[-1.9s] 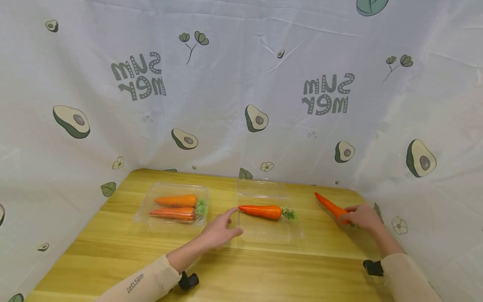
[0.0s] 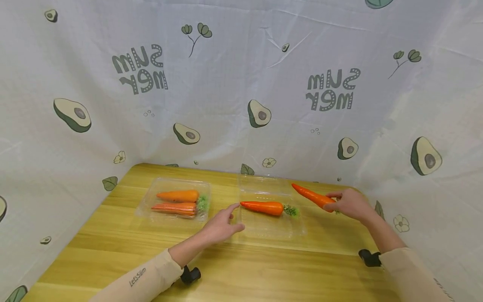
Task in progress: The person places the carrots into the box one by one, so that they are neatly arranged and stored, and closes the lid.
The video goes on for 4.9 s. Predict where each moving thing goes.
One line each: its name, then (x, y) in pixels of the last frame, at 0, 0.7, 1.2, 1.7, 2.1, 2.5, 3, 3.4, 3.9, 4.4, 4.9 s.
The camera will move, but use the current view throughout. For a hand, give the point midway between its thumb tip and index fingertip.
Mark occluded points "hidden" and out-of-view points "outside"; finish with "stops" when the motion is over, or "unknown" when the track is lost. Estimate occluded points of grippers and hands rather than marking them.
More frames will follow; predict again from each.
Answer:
orange carrot with green top: (318, 199) (302, 199) (290, 203) (280, 208) (274, 211) (269, 215) (267, 219) (266, 221) stops
left hand: (251, 216) (252, 216) (252, 216) (251, 216) (252, 216) (252, 217) (252, 216) (252, 216) (252, 213) (256, 203) (256, 191)
right hand: (335, 205) (320, 205) (309, 209) (299, 212) (294, 215) (288, 219) (287, 221) (288, 227) (287, 226) (286, 218) (292, 201)

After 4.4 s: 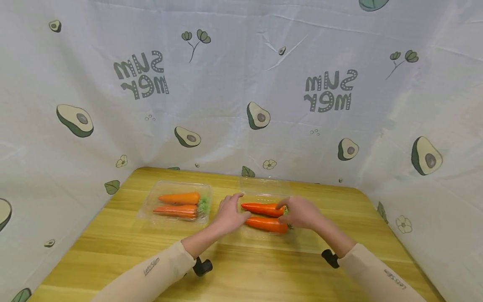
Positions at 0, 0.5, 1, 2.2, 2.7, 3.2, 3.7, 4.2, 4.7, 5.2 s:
left hand: (256, 204) (256, 192) (255, 185) (251, 191) (251, 191) (252, 190) (249, 183) (247, 182) (247, 180) (249, 174)
right hand: (286, 219) (292, 202) (300, 195) (301, 196) (301, 196) (302, 195) (304, 192) (306, 191) (307, 190) (308, 187)

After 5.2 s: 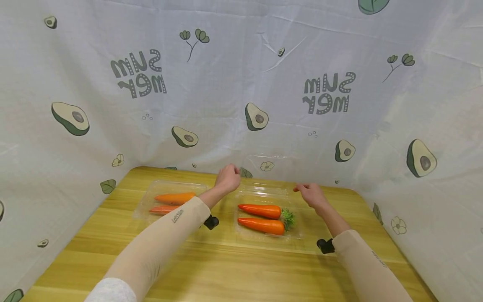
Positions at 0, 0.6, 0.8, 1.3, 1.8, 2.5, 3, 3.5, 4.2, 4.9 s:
left hand: (247, 174) (247, 178) (247, 181) (246, 186) (246, 190) (247, 196) (250, 206) (249, 213) (248, 217) (246, 222)
right hand: (306, 188) (308, 187) (310, 187) (313, 188) (314, 195) (315, 206) (314, 213) (312, 218) (312, 225) (313, 229)

